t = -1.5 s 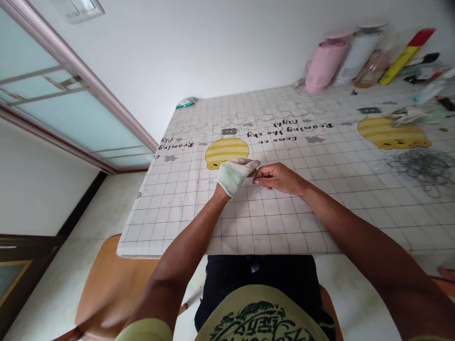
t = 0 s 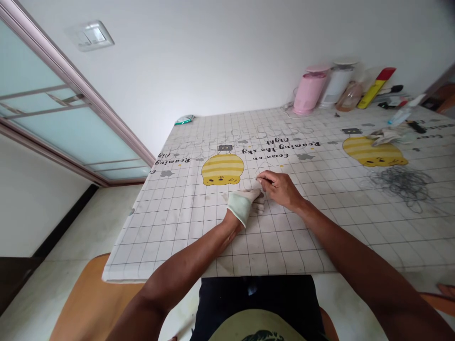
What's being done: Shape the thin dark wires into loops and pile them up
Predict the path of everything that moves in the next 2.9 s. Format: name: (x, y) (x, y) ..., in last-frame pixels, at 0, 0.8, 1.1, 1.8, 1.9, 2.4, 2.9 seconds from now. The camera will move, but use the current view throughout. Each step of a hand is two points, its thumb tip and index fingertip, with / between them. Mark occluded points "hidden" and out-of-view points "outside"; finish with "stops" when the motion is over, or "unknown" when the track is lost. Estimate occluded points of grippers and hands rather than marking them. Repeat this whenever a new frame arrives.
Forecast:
thin dark wire: (259, 186) (265, 179) (268, 177) (264, 180) (264, 182) (258, 187) (253, 183)
right hand: (259, 180)/(258, 184) (267, 175)/(267, 180) (270, 176)/(268, 180) (267, 179)/(267, 182) (266, 182)/(266, 185) (259, 193)/(259, 196) (258, 185)/(259, 191)

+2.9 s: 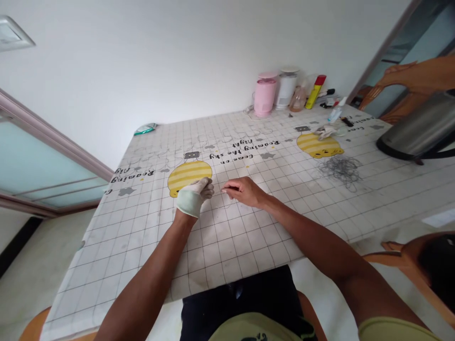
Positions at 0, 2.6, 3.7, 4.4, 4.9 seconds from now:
thin dark wire: (219, 189) (378, 161) (356, 167) hidden hidden
right hand: (223, 191)/(225, 196) (380, 154)/(381, 163) (362, 169)/(358, 170) (350, 183)/(349, 182) (345, 177)/(346, 177)

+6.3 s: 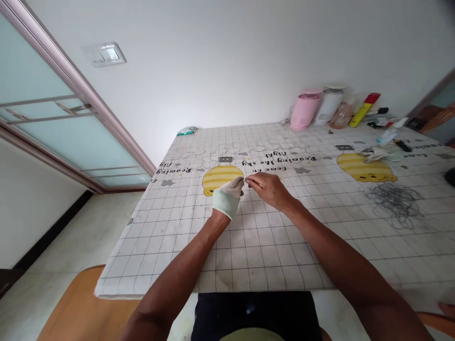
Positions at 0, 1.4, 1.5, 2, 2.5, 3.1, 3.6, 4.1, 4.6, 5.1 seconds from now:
thin dark wire: (245, 180) (246, 180) (247, 181) (247, 180) (248, 180) (249, 182) (252, 190) (258, 186) (254, 191) (254, 188)
left hand: (241, 182)/(245, 181) (244, 185)/(247, 182) (245, 185)/(248, 182) (245, 183)/(250, 183) (246, 184)/(251, 183) (246, 191)/(251, 187) (252, 189)/(255, 196) (255, 191)/(259, 195) (254, 193)/(255, 198) (252, 189)/(254, 194)
right hand: (248, 181)/(244, 185) (252, 182)/(243, 181) (252, 181)/(244, 181) (257, 176)/(248, 176) (251, 180)/(247, 180) (249, 181)/(249, 183) (253, 187)/(253, 190) (259, 180)/(260, 182) (255, 188)/(255, 188) (260, 181)/(257, 184)

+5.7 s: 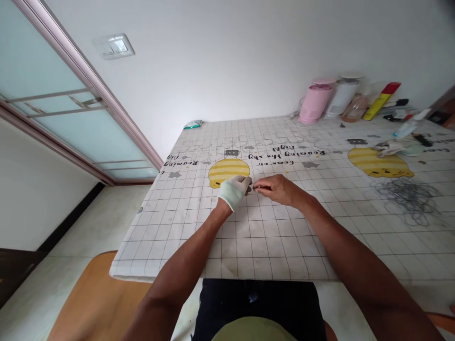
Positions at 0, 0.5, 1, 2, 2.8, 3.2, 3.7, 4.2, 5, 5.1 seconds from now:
right hand: (257, 190)/(254, 193) (257, 188)/(260, 196) (254, 189)/(260, 195) (260, 178)/(259, 181) (259, 177)/(258, 181) (253, 187)/(258, 195) (257, 187)/(261, 195) (258, 179)/(257, 183) stops

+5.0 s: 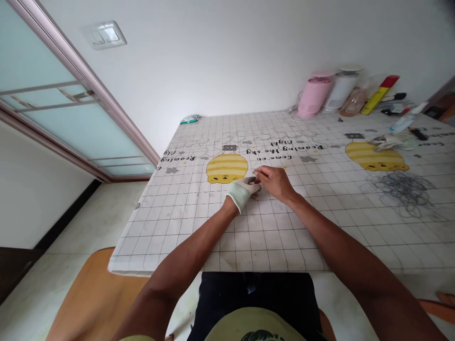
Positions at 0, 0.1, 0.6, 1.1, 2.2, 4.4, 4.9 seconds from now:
thin dark wire: (256, 177) (258, 177) (252, 173) (248, 176) (245, 179) (241, 190) (240, 190)

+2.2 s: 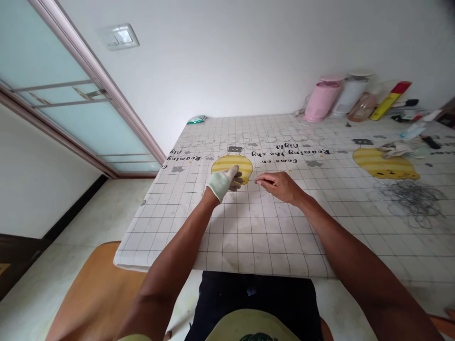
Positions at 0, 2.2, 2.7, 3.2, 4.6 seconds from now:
thin dark wire: (250, 180) (245, 191) (244, 192) (246, 192) (324, 203)
left hand: (240, 167)/(243, 176) (173, 161)/(168, 165) (173, 161)/(170, 165) (182, 163)/(174, 159) (259, 181)/(260, 180)
right hand: (258, 182)/(256, 186) (247, 192)/(245, 194) (248, 192)/(245, 194) (249, 192)/(246, 194) (330, 207)/(329, 213)

